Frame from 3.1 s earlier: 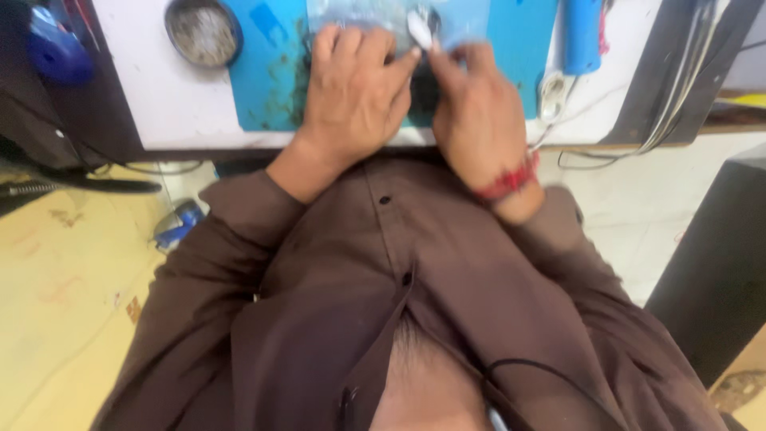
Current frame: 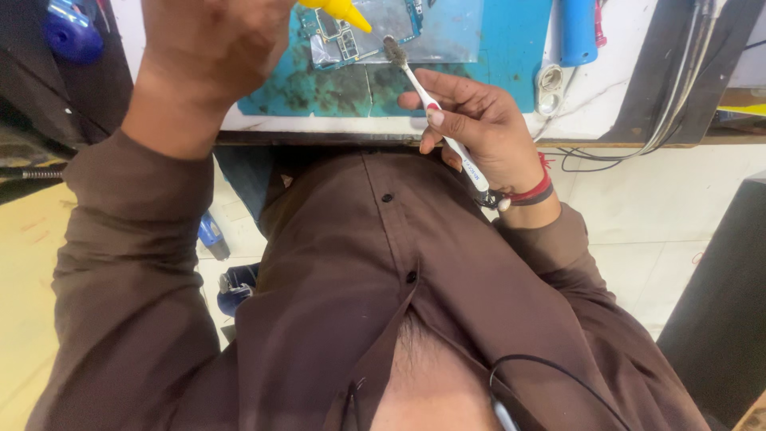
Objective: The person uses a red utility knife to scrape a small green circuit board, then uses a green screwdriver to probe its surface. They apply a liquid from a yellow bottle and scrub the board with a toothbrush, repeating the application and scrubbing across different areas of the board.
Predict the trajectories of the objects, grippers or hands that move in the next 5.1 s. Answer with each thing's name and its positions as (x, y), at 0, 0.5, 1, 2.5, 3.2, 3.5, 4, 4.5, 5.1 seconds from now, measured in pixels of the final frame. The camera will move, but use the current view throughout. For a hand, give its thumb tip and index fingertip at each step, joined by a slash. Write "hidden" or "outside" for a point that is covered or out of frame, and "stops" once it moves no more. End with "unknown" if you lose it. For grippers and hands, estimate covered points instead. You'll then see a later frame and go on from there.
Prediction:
white and red toothbrush: (436, 114) (448, 90) (466, 69) (428, 22) (496, 56) (451, 43) (429, 61) (448, 54) (395, 34)
small green circuit board: (341, 38) (341, 38) (341, 38) (315, 25) (400, 42) (351, 41) (368, 31) (373, 32) (369, 42)
right hand: (432, 115)/(418, 75) (459, 92)/(440, 54) (466, 84)/(464, 48) (447, 79)/(430, 30) (503, 77)/(503, 47) (473, 67)/(465, 49) (451, 92)/(431, 64) (461, 85)/(444, 58) (428, 66)/(413, 46)

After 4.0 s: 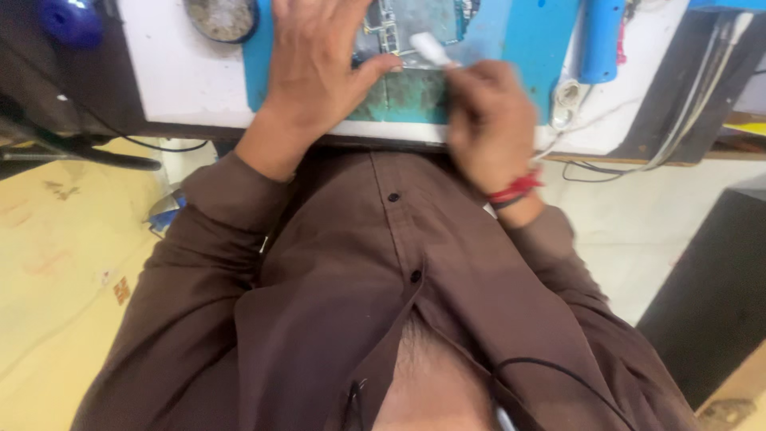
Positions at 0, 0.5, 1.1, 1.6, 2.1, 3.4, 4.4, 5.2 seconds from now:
white and red toothbrush: (445, 61) (466, 55) (413, 30) (412, 57) (412, 57) (415, 62) (380, 51) (405, 30)
small green circuit board: (384, 26) (390, 27) (384, 37) (388, 20) (384, 16) (388, 22) (385, 19) (394, 14)
left hand: (393, 62)/outside (398, 63)/outside (394, 64)/(372, 6) (394, 58)/outside (398, 66)/outside (397, 68)/(368, 5) (397, 68)/(375, 1) (397, 70)/(375, 7)
right hand: (466, 95)/(448, 65) (476, 88)/(462, 59) (444, 66)/(431, 45) (435, 63)/(412, 47) (433, 71)/(416, 59) (432, 62)/(418, 59) (444, 61)/(410, 51) (451, 44)/(420, 37)

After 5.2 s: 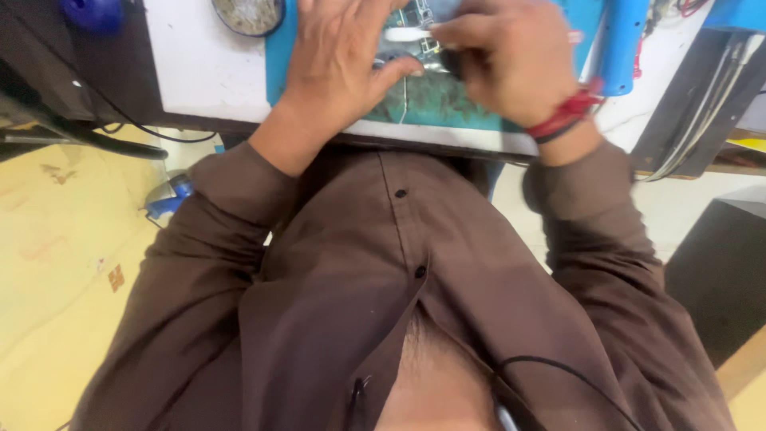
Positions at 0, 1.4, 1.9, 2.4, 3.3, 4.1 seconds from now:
white and red toothbrush: (423, 34) (453, 26) (433, 32) (438, 26) (446, 16) (438, 43)
small green circuit board: (413, 18) (417, 26) (415, 23) (418, 36) (411, 32) (417, 25)
left hand: (412, 73)/(394, 11) (412, 72)/(395, 2) (411, 74)/(399, 9) (409, 72)/(397, 4) (415, 70)/outside (415, 71)/outside
right hand: (467, 49)/(437, 41) (483, 39)/(463, 29) (484, 20)/(458, 19) unknown

